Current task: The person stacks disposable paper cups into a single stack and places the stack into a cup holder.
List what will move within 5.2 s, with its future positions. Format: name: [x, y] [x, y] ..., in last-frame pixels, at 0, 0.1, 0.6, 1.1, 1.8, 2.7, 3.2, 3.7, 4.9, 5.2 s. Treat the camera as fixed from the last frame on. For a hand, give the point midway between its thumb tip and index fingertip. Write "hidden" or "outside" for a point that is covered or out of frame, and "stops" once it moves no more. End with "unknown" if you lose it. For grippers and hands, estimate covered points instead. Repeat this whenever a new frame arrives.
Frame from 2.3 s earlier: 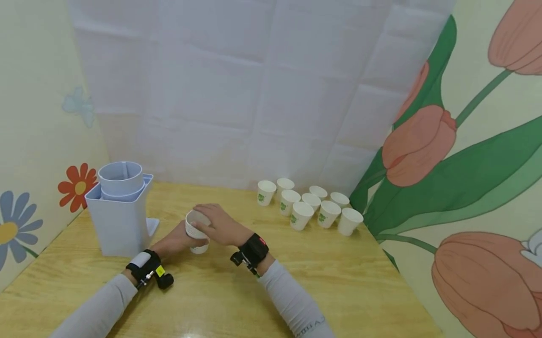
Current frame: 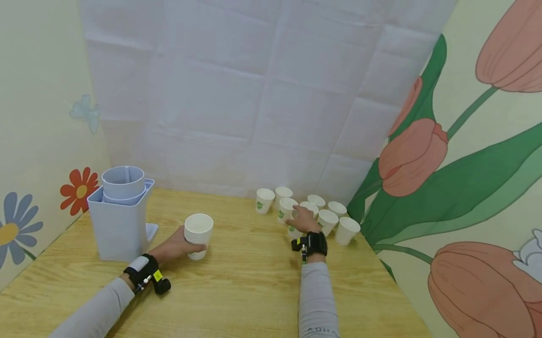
white paper cup with green logo: [296, 227] [295, 227] [292, 225] [289, 225] [287, 225] [273, 213] [265, 203] [247, 197] [200, 217] [196, 223]
right hand: [301, 214] [301, 214] [299, 213] [298, 212] [296, 210] [290, 198] [283, 189] [267, 183] [206, 211] [203, 215]

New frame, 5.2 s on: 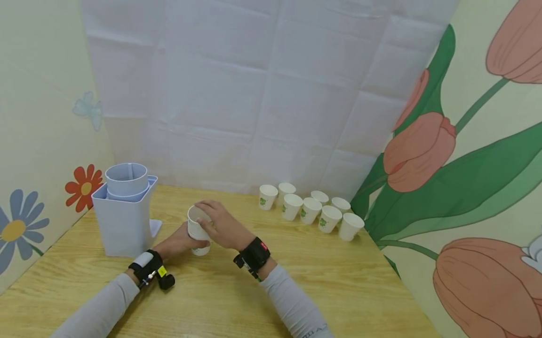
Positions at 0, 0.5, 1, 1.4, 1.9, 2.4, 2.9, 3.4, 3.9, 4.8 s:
white paper cup with green logo: [268, 196] [268, 196] [268, 196] [268, 196] [268, 196] [267, 200] [266, 203] [266, 206] [263, 211] [261, 216]
right hand: [207, 212] [205, 216] [208, 210] [234, 198] [258, 191] [268, 192] [267, 195] [263, 196] [264, 199] [264, 205]

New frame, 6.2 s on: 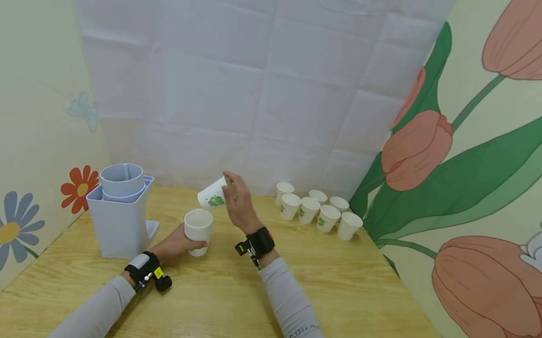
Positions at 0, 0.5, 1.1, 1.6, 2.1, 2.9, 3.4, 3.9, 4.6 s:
white paper cup with green logo: [213, 194] [201, 209] [201, 214] [197, 219] [195, 224] hidden hidden hidden hidden
right hand: [234, 180] [211, 194] [203, 204] [196, 212] [194, 217] [241, 198] [271, 195] [289, 194] [293, 199]

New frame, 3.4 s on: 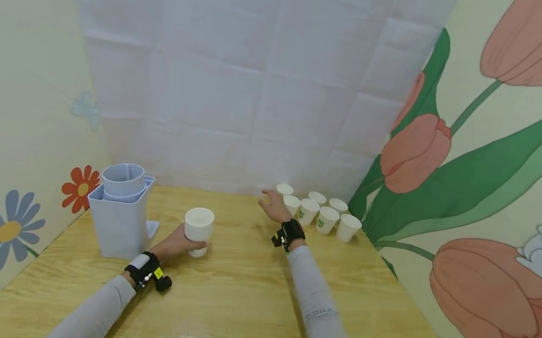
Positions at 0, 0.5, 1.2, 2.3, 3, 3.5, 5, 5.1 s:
white paper cup with green logo: [290, 206] [286, 211] [283, 210] [273, 214] [263, 219] [260, 222] [236, 203] [231, 197]
right hand: [271, 196] [289, 195] [292, 200] [280, 204] [274, 208] [269, 215] [250, 188] [248, 184]

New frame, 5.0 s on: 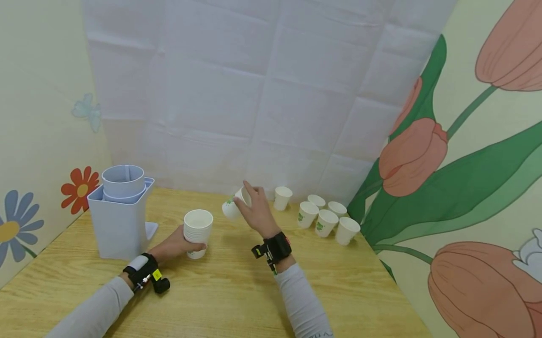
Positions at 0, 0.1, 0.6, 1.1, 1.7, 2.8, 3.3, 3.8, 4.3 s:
white paper cup with green logo: [235, 204] [230, 198] [208, 204] [201, 213] [198, 216] [197, 217] [195, 224] [198, 225] hidden
right hand: [250, 190] [248, 186] [224, 194] [213, 204] [209, 207] [203, 214] [198, 222] [207, 214] [239, 198]

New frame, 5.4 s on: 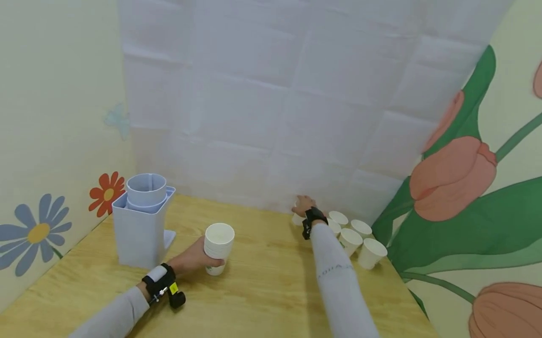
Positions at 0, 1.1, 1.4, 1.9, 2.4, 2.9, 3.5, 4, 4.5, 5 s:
white paper cup with green logo: [298, 214] [292, 218] [292, 222] [292, 227] [291, 232] [292, 238] [284, 242] [273, 231] [258, 212] [238, 214]
right hand: [305, 201] [297, 214] [298, 218] [298, 223] [300, 227] [299, 230] [291, 230] [282, 218] [273, 201] [255, 201]

